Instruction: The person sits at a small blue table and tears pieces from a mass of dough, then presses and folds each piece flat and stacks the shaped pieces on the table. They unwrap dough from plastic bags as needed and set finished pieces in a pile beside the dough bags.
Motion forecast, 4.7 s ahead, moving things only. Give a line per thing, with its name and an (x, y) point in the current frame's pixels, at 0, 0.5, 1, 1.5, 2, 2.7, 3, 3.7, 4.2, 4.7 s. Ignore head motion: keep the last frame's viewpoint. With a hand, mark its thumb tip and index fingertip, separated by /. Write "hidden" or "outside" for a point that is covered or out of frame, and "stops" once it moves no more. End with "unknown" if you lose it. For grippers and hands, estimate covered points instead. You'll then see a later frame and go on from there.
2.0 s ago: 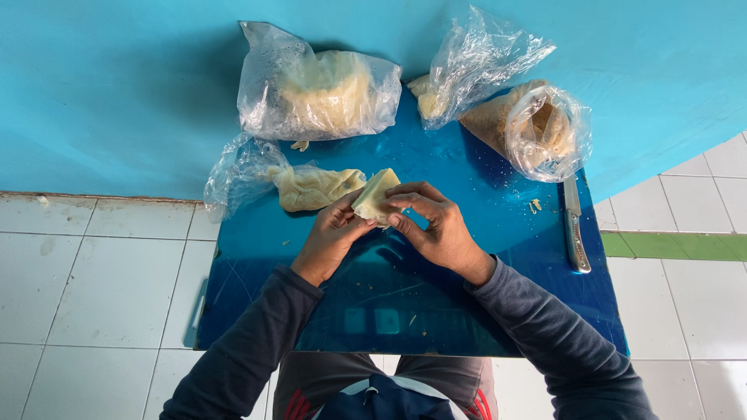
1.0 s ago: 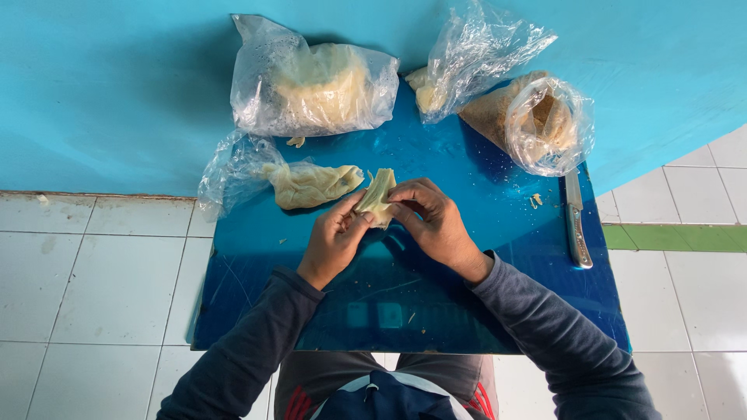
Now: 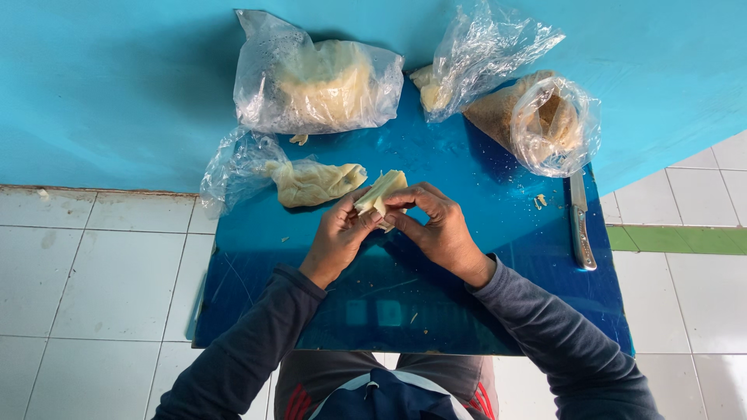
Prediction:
stack of pale dough wrappers: (381, 194) (380, 197) (375, 201) (376, 208) (367, 194) (360, 189) (367, 188) (364, 185) stops
thin triangular dough wrapper: hidden hidden hidden (409, 191) (448, 148) (395, 150) (407, 148) stops
left hand: (376, 213)/(377, 190) (376, 215)/(377, 190) (372, 210)/(374, 193) (367, 208)/(370, 192) (353, 192)/(357, 179) (346, 190)/(348, 178) (353, 189)/(355, 175) (352, 184)/(357, 170) (362, 189)/(362, 170) (359, 186)/(359, 173)
right hand: (389, 219)/(387, 198) (392, 215)/(387, 202) (390, 223)/(386, 200) (420, 180)/(414, 176) (465, 127)/(465, 117) (398, 162)/(401, 134) (476, 104)/(479, 93) (367, 207)/(367, 179) (379, 183)/(375, 173) (380, 183)/(379, 177)

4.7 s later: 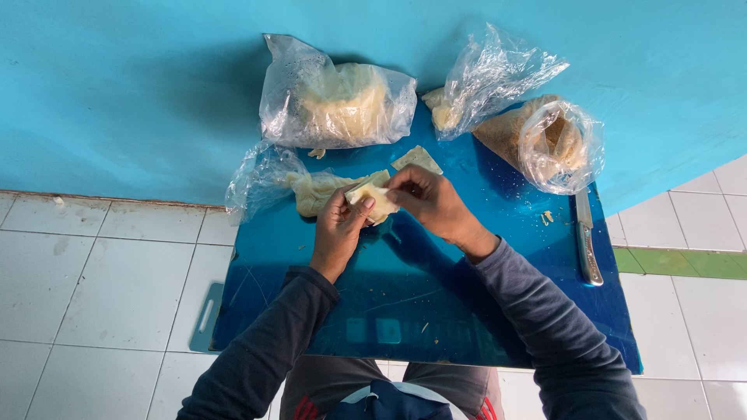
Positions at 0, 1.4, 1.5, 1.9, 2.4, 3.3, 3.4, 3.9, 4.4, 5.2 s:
stack of pale dough wrappers: (371, 198) (367, 210) (367, 209) (370, 206) (376, 203) (415, 249) (417, 247) (406, 206) (399, 207) (397, 211)
torn dough wrapper with a hole: (376, 196) (452, 173) (459, 174) (498, 151) (522, 109) (402, 164) (370, 157) (338, 159) stops
left hand: (369, 200)/(369, 187) (354, 201)/(360, 192) (353, 200)/(358, 192) (358, 197)/(364, 190) (366, 196)/(371, 188) (412, 240)/(416, 234) (411, 240)/(416, 233) (392, 203)/(398, 192) (393, 219)/(394, 199) (396, 226)/(394, 205)
right hand: (389, 196)/(389, 191) (455, 154)/(451, 150) (458, 154)/(455, 151) (507, 132)/(502, 118) (544, 83)/(537, 81) (407, 146)/(406, 137) (381, 139)/(378, 132) (424, 195)/(420, 177) (409, 225)/(409, 208) (406, 225)/(406, 213)

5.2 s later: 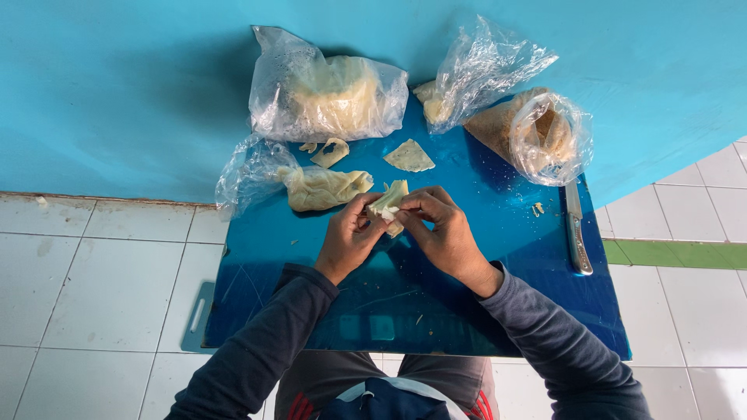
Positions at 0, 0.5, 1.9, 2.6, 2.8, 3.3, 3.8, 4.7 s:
stack of pale dough wrappers: (390, 205) (389, 208) (369, 204) (371, 203) (371, 203) (372, 202) (377, 201) (375, 194)
thin triangular dough wrapper: hidden hidden (451, 153) (409, 154) stops
left hand: (389, 220)/(387, 199) (390, 220)/(386, 201) (356, 195)/(358, 190) (359, 197)/(361, 191) (359, 197)/(360, 192) (360, 197)/(362, 192) (365, 193)/(366, 189) (371, 200)/(371, 184)
right hand: (399, 219)/(399, 207) (402, 217)/(401, 210) (458, 142)/(460, 133) (413, 170)/(409, 164) (412, 173)/(404, 163) (402, 175)/(401, 165) (479, 118)/(471, 112) (384, 200)/(385, 186)

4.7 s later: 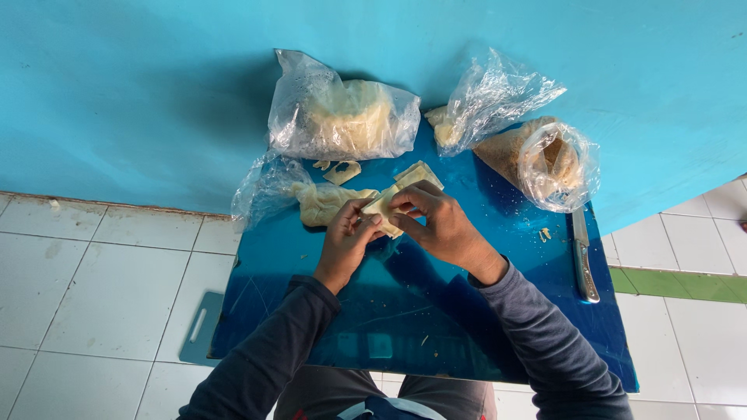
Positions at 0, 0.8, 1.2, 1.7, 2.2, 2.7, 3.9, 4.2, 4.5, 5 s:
stack of pale dough wrappers: (383, 212) (378, 209) (381, 210) (369, 212) (366, 212) (359, 208) (363, 213) stops
thin triangular dough wrapper: hidden (396, 195) (404, 189) (454, 164) (407, 183) (415, 178) (411, 186) stops
left hand: (379, 218)/(379, 202) (368, 213)/(367, 202) (364, 214)/(364, 204) (352, 209)/(355, 201) (348, 209)/(350, 203) (341, 207)/(344, 199) (346, 211)/(347, 204) stops
right hand: (392, 219)/(393, 204) (408, 190)/(403, 189) (422, 181)/(427, 173) (461, 153)/(471, 140) (413, 190)/(408, 172) (399, 198)/(394, 181) (427, 201)/(425, 194) stops

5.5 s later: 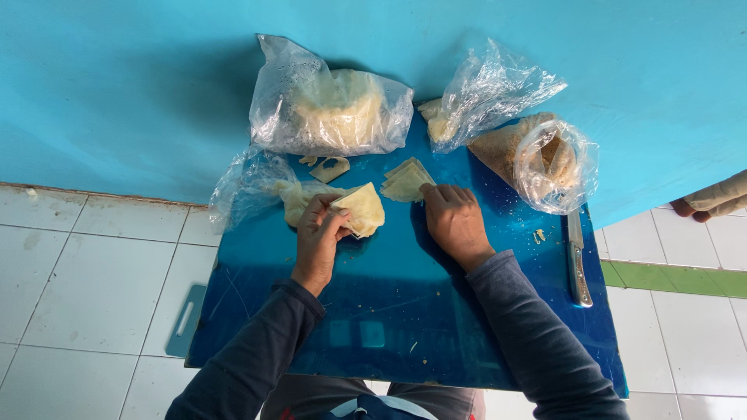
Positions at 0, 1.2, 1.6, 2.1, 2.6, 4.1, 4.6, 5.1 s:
stack of pale dough wrappers: (361, 210) (376, 226) (376, 230) (376, 230) (380, 232) (372, 221) stops
thin triangular dough wrapper: hidden hidden hidden hidden (396, 230) (461, 186) (409, 185) (412, 181)
left hand: (345, 211)/(346, 201) (376, 232)/(372, 213) (379, 231)/(374, 216) (386, 240)/(375, 219) (379, 234)/(377, 218) (359, 214)/(357, 206) stops
right hand: (427, 195)/(425, 187) (396, 229)/(396, 224) (395, 233)/(392, 229) (390, 238)/(389, 228) (410, 220)/(400, 219) (469, 178)/(473, 169) (421, 196)/(411, 177) (406, 216)/(394, 185)

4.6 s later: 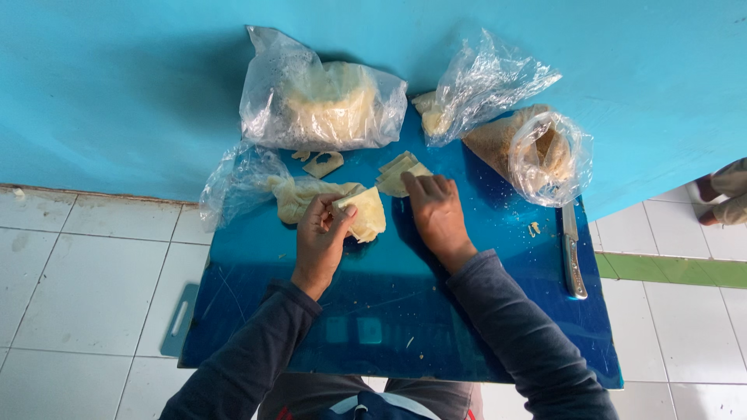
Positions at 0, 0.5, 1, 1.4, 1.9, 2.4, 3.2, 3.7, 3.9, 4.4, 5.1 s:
stack of pale dough wrappers: (363, 215) (362, 213) (362, 213) (350, 209) (355, 211) (359, 217) (376, 226) (374, 228) (371, 224) (354, 211) (352, 211)
thin triangular dough wrapper: hidden hidden hidden hidden hidden hidden (384, 220) (386, 216) (396, 207) (456, 171) (395, 188)
left hand: (351, 209)/(348, 201) (350, 210)/(348, 202) (351, 209)/(349, 200) (335, 205)/(333, 198) (344, 213)/(346, 203) (347, 220)/(349, 205) (365, 226)/(367, 214) (359, 220)/(362, 213) (354, 215)/(356, 209) (333, 201)/(338, 197) (334, 202)/(338, 197)
right hand: (416, 191)/(406, 171) (401, 210)/(388, 179) (398, 207)/(388, 170) (382, 205)/(383, 168) (350, 237)/(361, 208) (362, 228)/(365, 214) (399, 213)/(394, 210) (395, 216)/(394, 202) (413, 203)/(409, 192) (462, 161)/(464, 155) (401, 208)/(394, 194)

